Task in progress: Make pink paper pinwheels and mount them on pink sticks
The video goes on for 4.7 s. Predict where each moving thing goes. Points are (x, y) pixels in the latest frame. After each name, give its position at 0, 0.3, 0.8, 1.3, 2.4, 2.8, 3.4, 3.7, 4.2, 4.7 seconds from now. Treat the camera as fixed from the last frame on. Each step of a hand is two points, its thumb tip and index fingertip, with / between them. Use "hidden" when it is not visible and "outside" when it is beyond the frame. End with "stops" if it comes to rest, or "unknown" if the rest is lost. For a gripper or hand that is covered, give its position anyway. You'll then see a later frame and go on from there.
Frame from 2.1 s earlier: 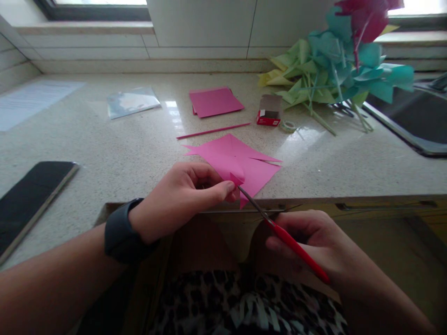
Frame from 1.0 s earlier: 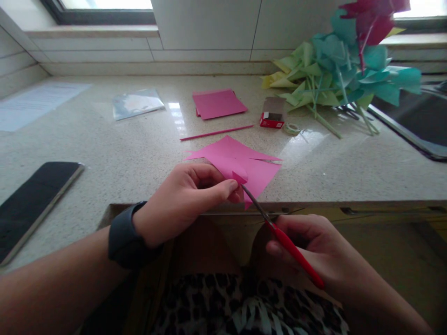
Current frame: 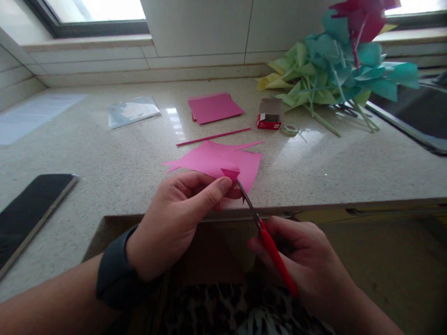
pink paper square with diagonal slits: (215, 163) (216, 163) (216, 163) (217, 163) (221, 164) (230, 165) (236, 171) (236, 172) (241, 173) (248, 179)
red-handled scissors: (265, 235) (265, 235) (264, 233) (265, 233) (291, 221) (294, 202) (293, 243) (291, 242) (291, 243) (294, 247)
left hand: (236, 179)/(237, 191) (235, 179)/(236, 188) (236, 179)/(237, 191) (234, 178)/(235, 188) (238, 181)/(237, 198) (240, 186)/(240, 202) (235, 182)/(233, 203) (235, 185)/(233, 204) (235, 185)/(233, 205) (239, 190)/(235, 210)
right hand: (246, 242)/(261, 257) (246, 241)/(261, 258) (246, 240)/(254, 253) (246, 241)/(259, 257) (269, 228)/(278, 241) (265, 221)/(281, 239) (286, 264)/(294, 273) (284, 263)/(295, 276) (282, 264)/(303, 281) (283, 273)/(312, 287)

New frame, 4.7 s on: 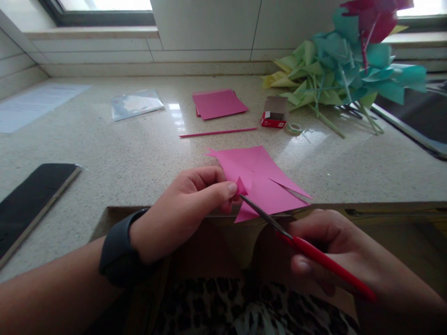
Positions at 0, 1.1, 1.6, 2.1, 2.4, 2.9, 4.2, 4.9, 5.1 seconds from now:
pink paper square with diagonal slits: (254, 174) (250, 167) (250, 166) (249, 170) (252, 171) (245, 168) (271, 175) stops
red-handled scissors: (296, 242) (312, 229) (289, 188) (278, 197) (294, 207) (308, 239) (314, 206) (292, 200) (295, 199)
left hand: (244, 185)/(240, 203) (251, 188)/(246, 203) (251, 202)/(250, 206) (250, 207)/(253, 209) (243, 200)/(248, 206) (203, 166)/(196, 155) (262, 206)/(258, 201) (270, 227)/(265, 216) (275, 227)/(249, 209)
right hand: (285, 266)/(312, 281) (299, 251)/(310, 260) (265, 195)/(274, 216) (255, 214)/(256, 216) (273, 217)/(279, 231) (291, 246)/(298, 261) (293, 216)/(294, 237) (271, 211)/(269, 231) (270, 209)/(270, 231)

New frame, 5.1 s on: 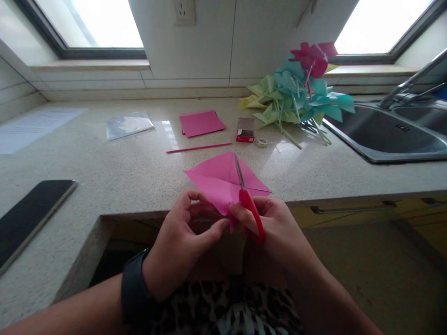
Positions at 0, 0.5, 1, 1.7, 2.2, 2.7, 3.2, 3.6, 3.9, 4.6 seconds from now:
red-handled scissors: (246, 197) (242, 199) (245, 203) (244, 202) (244, 203) (243, 203) (260, 229) (266, 252) (263, 251) (261, 252)
left hand: (230, 218)/(215, 207) (230, 216)/(228, 225) (228, 215)/(229, 225) (230, 218)/(228, 230) (230, 218)/(228, 233) (231, 218)/(230, 230) (228, 213)/(227, 224) stops
right hand: (227, 205)/(231, 223) (223, 211)/(230, 226) (224, 220)/(229, 228) (225, 216)/(233, 230) (224, 218)/(233, 231) (224, 219)/(230, 229) (244, 249)/(257, 256) (256, 274)/(274, 279) (251, 270)/(270, 279) (249, 272)/(271, 282)

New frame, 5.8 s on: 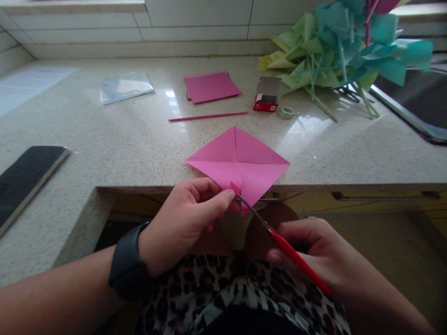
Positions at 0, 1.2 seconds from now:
pink paper square with diagonal slits: (237, 163) (229, 159)
red-handled scissors: (277, 237) (267, 236)
right hand: (261, 256)/(285, 270) (247, 247)/(272, 263)

